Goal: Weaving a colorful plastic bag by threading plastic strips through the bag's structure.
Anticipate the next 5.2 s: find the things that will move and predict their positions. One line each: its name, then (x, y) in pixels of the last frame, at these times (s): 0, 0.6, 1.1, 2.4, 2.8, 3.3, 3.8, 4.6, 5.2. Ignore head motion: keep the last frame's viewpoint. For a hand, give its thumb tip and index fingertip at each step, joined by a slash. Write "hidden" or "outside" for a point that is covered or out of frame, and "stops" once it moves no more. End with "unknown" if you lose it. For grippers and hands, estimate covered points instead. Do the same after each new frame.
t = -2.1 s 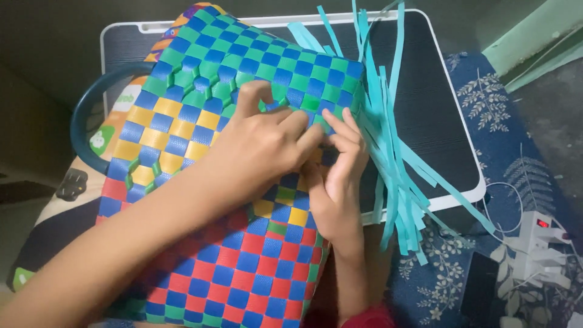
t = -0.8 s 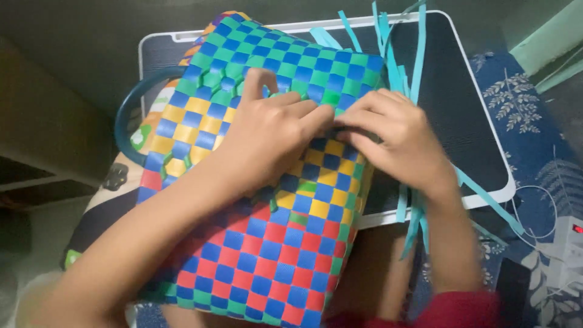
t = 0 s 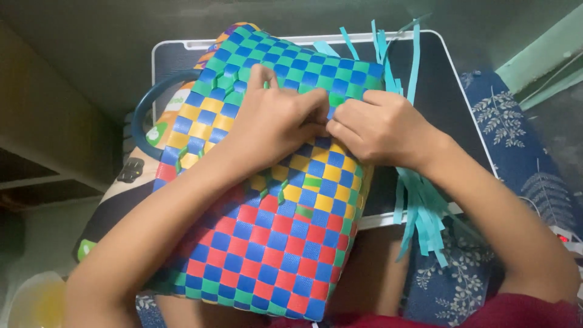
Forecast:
left hand: (325, 122)/(316, 115) (322, 124)/(322, 113) (316, 125)/(323, 123) (305, 130)/(324, 117) (290, 125)/(315, 119) (313, 127)/(310, 113) (315, 122)/(320, 116) (331, 121)/(320, 119) (317, 104)/(309, 110)
right hand: (335, 117)/(338, 121) (346, 127)/(345, 119) (341, 123)/(341, 121) (337, 119)/(337, 119) (329, 115)/(330, 117) (313, 102)/(313, 103) (339, 111)/(332, 105) (346, 126)/(338, 121) (337, 116)/(327, 109)

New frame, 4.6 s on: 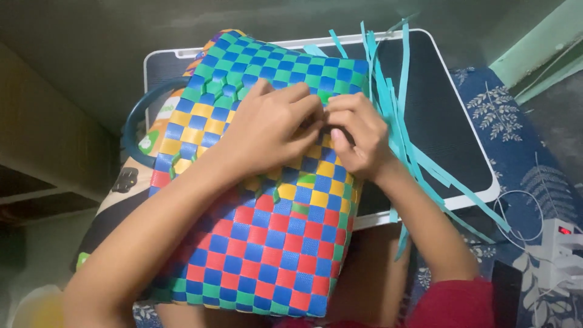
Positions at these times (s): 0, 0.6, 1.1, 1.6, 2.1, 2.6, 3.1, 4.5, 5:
left hand: (319, 124)/(309, 122) (305, 108)/(297, 114) (301, 112)/(298, 112) (303, 117)/(298, 116) (306, 122)/(300, 122) (303, 118)/(301, 116) (302, 115)/(291, 116) (299, 88)/(293, 91) (300, 88)/(292, 90)
right hand: (334, 128)/(326, 124) (325, 118)/(314, 112) (323, 115)/(320, 111) (316, 115)/(324, 109) (323, 118)/(320, 112) (334, 118)/(324, 131) (345, 109)/(327, 125) (399, 229)/(385, 200) (392, 219)/(400, 221)

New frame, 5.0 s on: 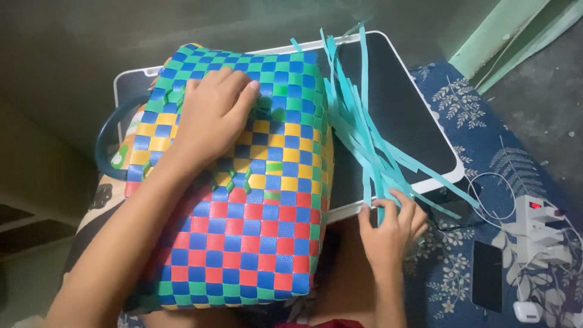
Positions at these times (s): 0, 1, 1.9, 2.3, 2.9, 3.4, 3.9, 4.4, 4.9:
turquoise plastic strip: hidden (456, 131) (294, 153) (282, 145) (284, 142) (278, 127) (296, 125) (313, 178) (458, 326)
left hand: (256, 88)/(251, 91) (249, 81)/(238, 88) (276, 118)/(291, 109) (259, 103)/(267, 91) (259, 106)/(260, 95) (237, 86)/(238, 74) (252, 102)/(261, 75) (265, 139)/(289, 97) (276, 147)/(279, 134)
right hand: (366, 207)/(374, 207) (453, 222)/(456, 231) (331, 255)/(336, 236) (318, 260)/(322, 208) (327, 255)/(329, 221) (335, 237)/(342, 209) (331, 248)/(346, 226) (343, 310)/(356, 310) (395, 307)/(432, 310)

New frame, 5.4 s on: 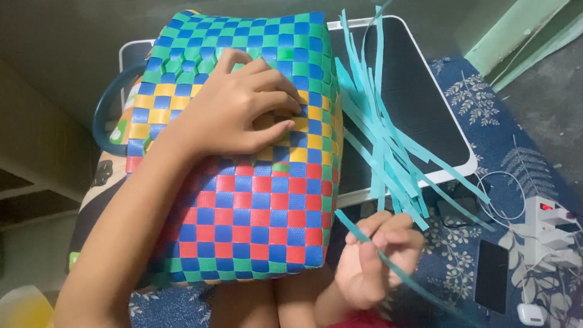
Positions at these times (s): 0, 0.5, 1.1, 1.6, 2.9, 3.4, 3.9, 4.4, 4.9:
turquoise plastic strip: (446, 305) (422, 258) (449, 264) (432, 194) (427, 177) (430, 169) (426, 124) (433, 93) (383, 120)
right hand: (365, 246)/(390, 235) (371, 215)/(378, 197) (365, 196)/(372, 186) (343, 218)/(342, 206) (353, 228)/(341, 222) (345, 223)/(335, 214) (347, 204)/(327, 176) (355, 182)/(348, 169) (359, 182)/(350, 183)

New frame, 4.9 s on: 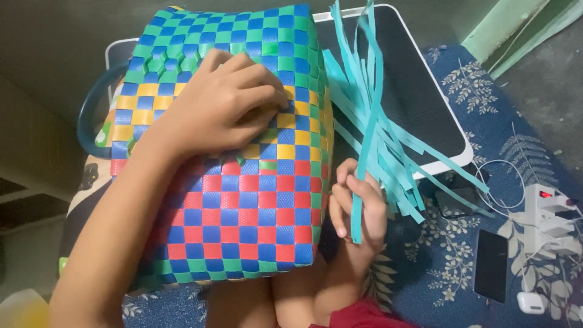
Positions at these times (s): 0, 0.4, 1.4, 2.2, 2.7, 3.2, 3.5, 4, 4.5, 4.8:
multicolored woven plastic bag: (222, 146) (223, 146) (225, 148) (222, 149) (225, 146) (224, 151) (222, 160) (184, 154) (179, 158) (177, 160)
turquoise plastic strip: (374, 114) (406, 128) (390, 145) (417, 111) (391, 120) (390, 146) (386, 168) (300, 269) (342, 244) (340, 188)
left hand: (275, 110)/(281, 108) (273, 109)/(280, 109) (278, 113)/(284, 111) (270, 124)/(280, 101) (270, 109)/(262, 111) (284, 108)/(285, 89) (281, 113)/(285, 89) (225, 42)/(203, 21) (179, 40)/(155, 61) (183, 43)/(158, 59)
right hand: (352, 178)/(342, 178) (377, 184)/(358, 211) (388, 219)/(369, 234) (345, 145)/(329, 133) (305, 112)/(305, 105) (308, 131)/(302, 120) (301, 154)/(296, 144) (170, 246)/(169, 236) (286, 254)/(268, 255) (295, 275)/(295, 286)

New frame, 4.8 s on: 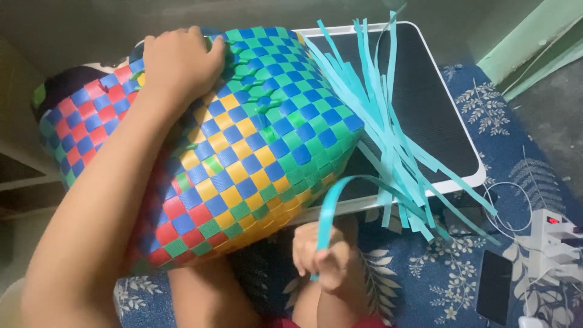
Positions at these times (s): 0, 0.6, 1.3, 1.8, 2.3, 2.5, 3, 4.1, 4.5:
turquoise plastic strip: (360, 178) (265, 236) (270, 212) (284, 236) (331, 269) (337, 287) (299, 320) (523, 201) (464, 213)
right hand: (312, 255)/(311, 267) (250, 327)/(257, 320) (334, 213)/(329, 184) (385, 280)/(340, 234) (433, 305)/(414, 286) outside/(434, 312) outside (427, 225)/(439, 215) (399, 237)/(425, 210)

